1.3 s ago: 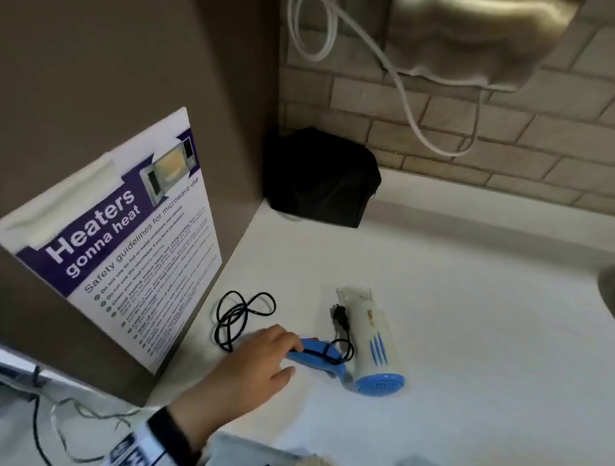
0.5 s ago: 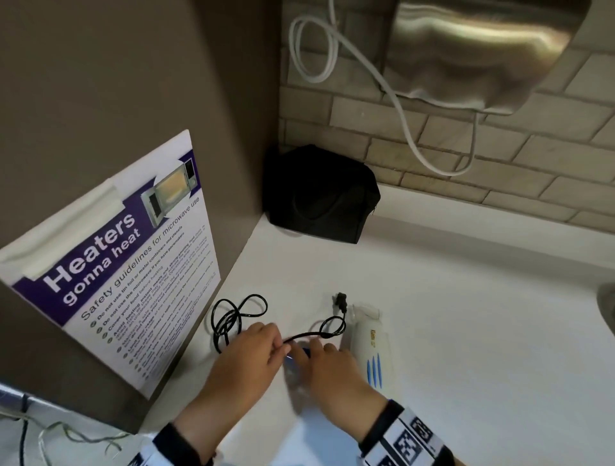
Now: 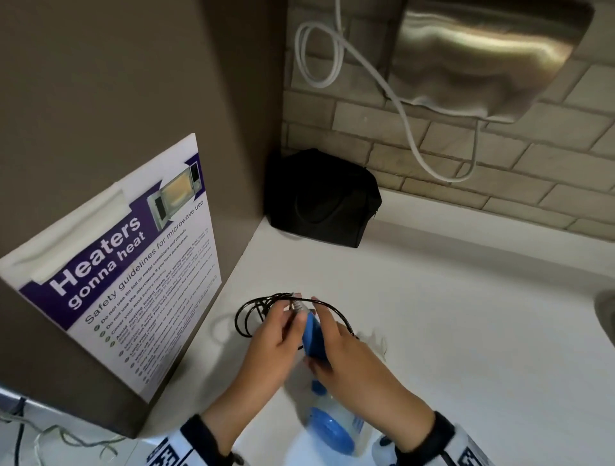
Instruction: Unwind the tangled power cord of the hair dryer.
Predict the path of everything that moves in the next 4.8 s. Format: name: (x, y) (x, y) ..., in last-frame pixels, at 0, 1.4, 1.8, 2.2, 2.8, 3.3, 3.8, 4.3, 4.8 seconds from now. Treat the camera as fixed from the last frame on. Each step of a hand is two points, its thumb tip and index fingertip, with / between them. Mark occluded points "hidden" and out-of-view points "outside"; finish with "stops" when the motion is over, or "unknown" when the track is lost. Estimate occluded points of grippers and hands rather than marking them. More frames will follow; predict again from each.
white and blue hair dryer: (336, 408) (297, 396) (306, 397) (296, 392) (288, 388) (303, 395) (294, 392) (299, 402) (309, 409)
black power cord: (274, 303) (294, 293) (284, 312) (340, 281) (339, 296) (342, 317) (357, 330) (330, 288) (317, 292)
left hand: (307, 310)/(308, 307) (294, 281)/(304, 290) (306, 288)/(316, 297) (276, 275)/(290, 286) (249, 268)/(265, 295) (317, 289)/(318, 308) (271, 267)/(285, 290) (254, 277)/(262, 295) (295, 311)/(289, 306)
right hand: (309, 353)/(309, 298) (434, 286)/(424, 294) (330, 322)/(312, 312) (420, 262)/(418, 274) (440, 283)/(424, 286) (352, 277)/(334, 265) (349, 274)/(340, 288) (365, 288)/(361, 299) (337, 286)/(335, 298)

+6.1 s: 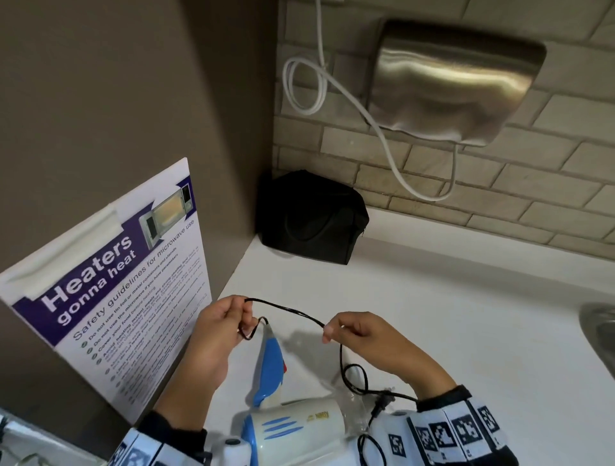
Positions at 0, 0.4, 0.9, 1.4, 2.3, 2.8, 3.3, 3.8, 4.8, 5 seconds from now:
black power cord: (307, 316) (311, 301) (312, 299) (311, 299) (313, 311) (292, 302) (297, 287) (232, 327) (230, 344) (229, 345)
left hand: (241, 300)/(254, 312) (230, 301)/(243, 309) (316, 338)/(320, 311) (239, 307)/(254, 314) (256, 325)/(281, 327) (211, 298)/(227, 312) (271, 305)/(268, 289) (290, 333)/(315, 335) (309, 340)/(329, 329) (296, 335)/(315, 341)
right hand: (325, 327)/(324, 343) (353, 302)/(351, 321) (327, 316)/(326, 329) (380, 322)/(369, 327) (363, 331)/(352, 334) (381, 327)/(374, 329) (378, 338)/(359, 327) (354, 342)/(333, 334) (357, 347)/(341, 339) (359, 340)/(346, 336)

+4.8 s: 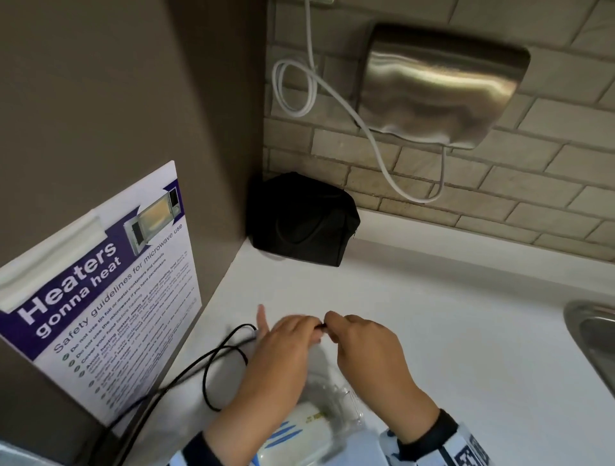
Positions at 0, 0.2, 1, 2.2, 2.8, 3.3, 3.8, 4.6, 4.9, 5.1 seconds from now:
black power cord: (221, 351) (220, 352) (308, 288) (309, 316) (325, 322) (330, 324) (340, 333) (310, 311) (309, 306) (316, 307)
left hand: (301, 345)/(321, 333) (288, 340)/(308, 346) (284, 317)/(290, 298) (307, 318)/(307, 331) (309, 331)/(338, 314) (322, 329)/(336, 318) (340, 340)/(339, 333) (277, 304)/(294, 310) (260, 292)/(281, 298) (288, 303)/(309, 314)
right hand: (349, 351)/(334, 343) (352, 344)/(338, 340) (352, 309)/(355, 331) (352, 341)/(340, 304) (330, 371)/(338, 338) (323, 363)/(343, 341) (348, 327)/(363, 341) (353, 334)/(364, 344) (361, 351)/(364, 351) (366, 351)/(342, 313)

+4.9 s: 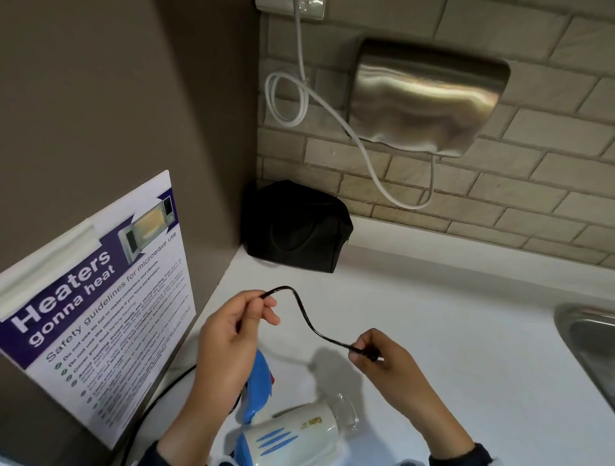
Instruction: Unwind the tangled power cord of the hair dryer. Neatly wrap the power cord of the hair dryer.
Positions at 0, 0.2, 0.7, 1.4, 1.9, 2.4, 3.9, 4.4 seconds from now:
white and blue hair dryer: (286, 432) (286, 432) (286, 432) (286, 432) (286, 432) (286, 432) (272, 461) outside
black power cord: (303, 312) (310, 312) (306, 314) (305, 307) (325, 290) (331, 294) (269, 300) (263, 288)
left hand: (254, 298)/(274, 304) (281, 309)/(302, 319) (290, 311)/(307, 332) (251, 305)/(267, 316) (259, 301)/(261, 306) (282, 318)/(284, 307) (305, 414)/(307, 376) (330, 369)/(327, 383)
right hand: (354, 356)/(358, 356) (359, 356)/(335, 318) (325, 319)/(322, 331) (381, 332)/(364, 331) (427, 347)/(425, 346) (408, 364)/(394, 360) (322, 357)/(279, 330) (319, 317)/(316, 328)

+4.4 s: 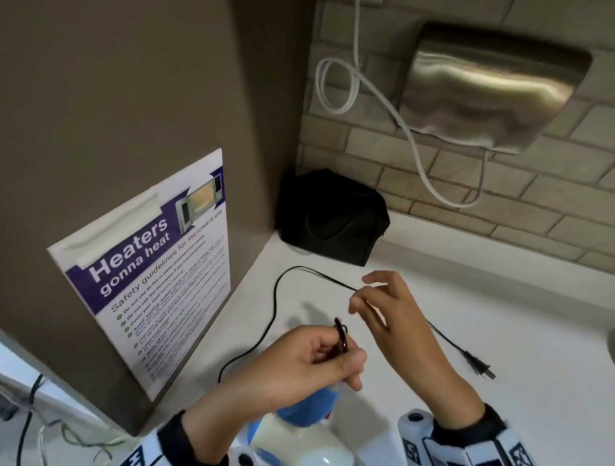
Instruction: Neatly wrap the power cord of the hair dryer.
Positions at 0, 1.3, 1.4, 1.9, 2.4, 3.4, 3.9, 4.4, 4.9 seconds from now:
white and blue hair dryer: (303, 432) (310, 377) (310, 374) (308, 364) (319, 352) (304, 348) (306, 355) (310, 351) (310, 352)
black power cord: (303, 269) (337, 316) (332, 310) (329, 286) (347, 272) (319, 272) (339, 278) (322, 273) (310, 269)
left hand: (364, 355)/(359, 368) (326, 254)/(344, 224) unknown
right hand: (353, 305)/(349, 315) (354, 335)/(338, 336) (364, 326)/(353, 328) (367, 312)/(358, 320) (366, 199)/(369, 203) (369, 296)/(358, 296) (346, 219)/(345, 224) (337, 296)/(329, 300) (363, 300)/(365, 304)

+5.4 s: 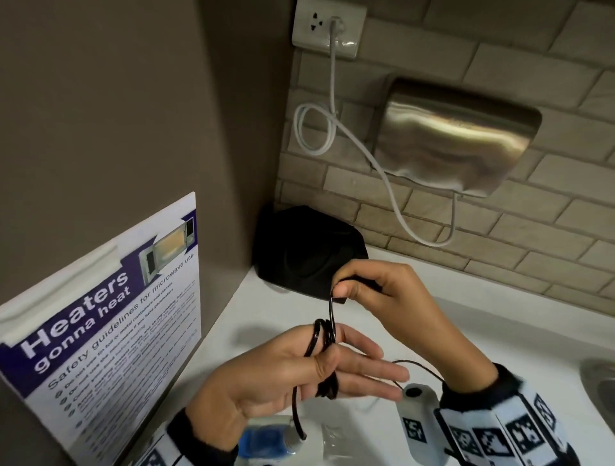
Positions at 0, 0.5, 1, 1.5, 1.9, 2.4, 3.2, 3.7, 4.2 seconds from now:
white and blue hair dryer: (283, 447) (293, 430) (292, 428) (303, 438) (312, 449) (312, 431) (306, 429) stops
black power cord: (327, 346) (309, 332) (296, 326) (336, 357) (340, 390) (337, 338) (331, 340) (334, 333) (328, 323)
left hand: (346, 345)/(377, 348) (329, 325)/(351, 273) (301, 303)/(295, 268) (351, 322)/(373, 349) (346, 300)/(346, 346) (327, 286)/(321, 332) (319, 288)/(310, 334) (316, 296)/(323, 323) (307, 293)/(319, 307)
right hand: (330, 285)/(336, 296) (316, 343)/(307, 363) (345, 379)/(334, 371) (346, 300)/(341, 310) (334, 322)/(332, 351) (336, 309)/(326, 327) (331, 310)/(326, 333) (345, 301)/(332, 325) (353, 314)/(336, 323)

